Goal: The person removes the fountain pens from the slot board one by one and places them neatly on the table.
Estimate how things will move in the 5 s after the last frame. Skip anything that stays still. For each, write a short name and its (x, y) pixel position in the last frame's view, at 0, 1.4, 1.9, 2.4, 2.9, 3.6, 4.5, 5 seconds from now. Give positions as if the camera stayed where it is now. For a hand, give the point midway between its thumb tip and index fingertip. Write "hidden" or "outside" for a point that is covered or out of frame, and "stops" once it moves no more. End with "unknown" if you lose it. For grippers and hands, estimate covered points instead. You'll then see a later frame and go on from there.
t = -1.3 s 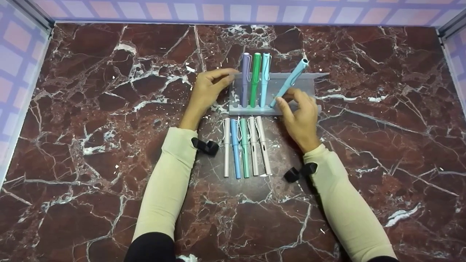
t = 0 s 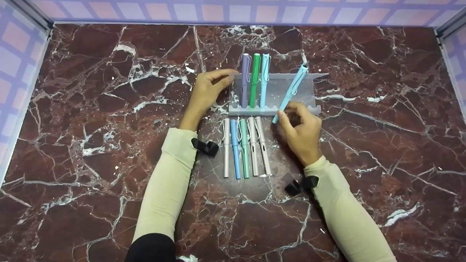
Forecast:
light blue fountain pen: (290, 94) (288, 118) (285, 124) (284, 125) (281, 134) (280, 137) (274, 142) (272, 143)
right hand: (279, 106) (278, 130) (277, 136) (277, 137) (279, 146) (283, 149) (277, 153) (274, 153)

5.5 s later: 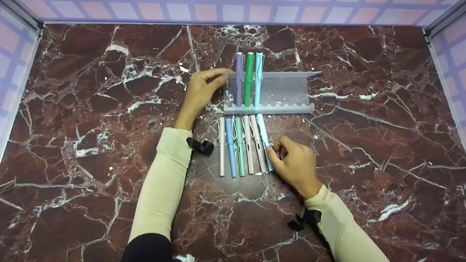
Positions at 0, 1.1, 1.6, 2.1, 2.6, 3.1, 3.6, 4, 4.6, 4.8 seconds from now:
light blue fountain pen: (258, 79) (258, 79) (258, 79) (258, 79) (258, 79) (262, 77) (273, 73) (278, 72) (286, 75) (288, 76)
right hand: (270, 147) (276, 116) (263, 101) (254, 99) (253, 99) (255, 96) (262, 91) (268, 88) (277, 87) (280, 88)

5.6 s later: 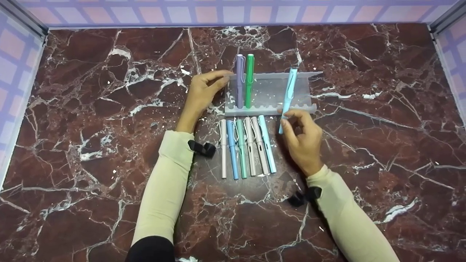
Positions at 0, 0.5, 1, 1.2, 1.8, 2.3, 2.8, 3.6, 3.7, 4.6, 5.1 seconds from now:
light blue fountain pen: (288, 100) (292, 129) (288, 129) (285, 131) (283, 139) (279, 142) stops
right hand: (282, 114) (286, 143) (286, 137) (284, 138) (281, 146) (278, 145) (277, 145) (294, 118) (297, 112) (256, 87) (245, 95)

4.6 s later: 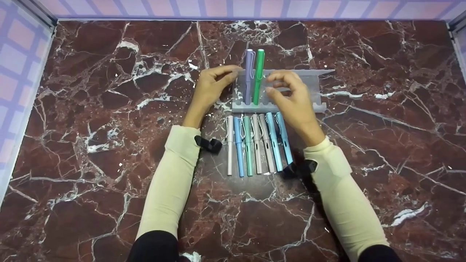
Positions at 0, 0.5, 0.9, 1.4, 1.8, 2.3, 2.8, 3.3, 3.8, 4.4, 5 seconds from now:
bright green fountain pen: (258, 76) (258, 77) (258, 76) (275, 69) (288, 70) (303, 84) (305, 101) (307, 115) (302, 132) (299, 138) (297, 140)
right hand: (265, 84) (253, 91) (254, 88) (265, 80) (278, 82) (292, 94) (297, 108) (301, 120) (297, 135) (294, 140) (293, 142)

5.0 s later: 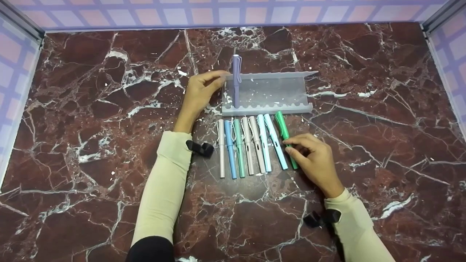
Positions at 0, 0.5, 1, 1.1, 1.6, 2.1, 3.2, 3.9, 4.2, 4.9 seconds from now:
purple fountain pen: (237, 82) (237, 82) (237, 82) (237, 82) (237, 82) (237, 82) (237, 81) (237, 81) (237, 81) (252, 74)
right hand: (282, 142) (282, 145) (281, 143) (281, 143) (284, 138) (294, 129) (232, 93) (231, 94) (231, 94) (246, 85)

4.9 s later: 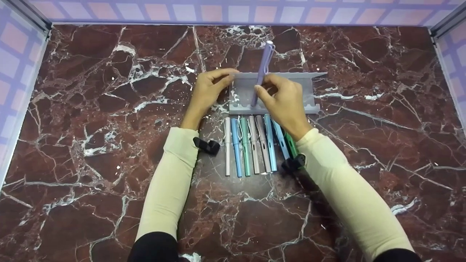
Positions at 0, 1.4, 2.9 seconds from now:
purple fountain pen: (261, 74) (304, 125) (303, 140)
right hand: (254, 84) (301, 132) (304, 147)

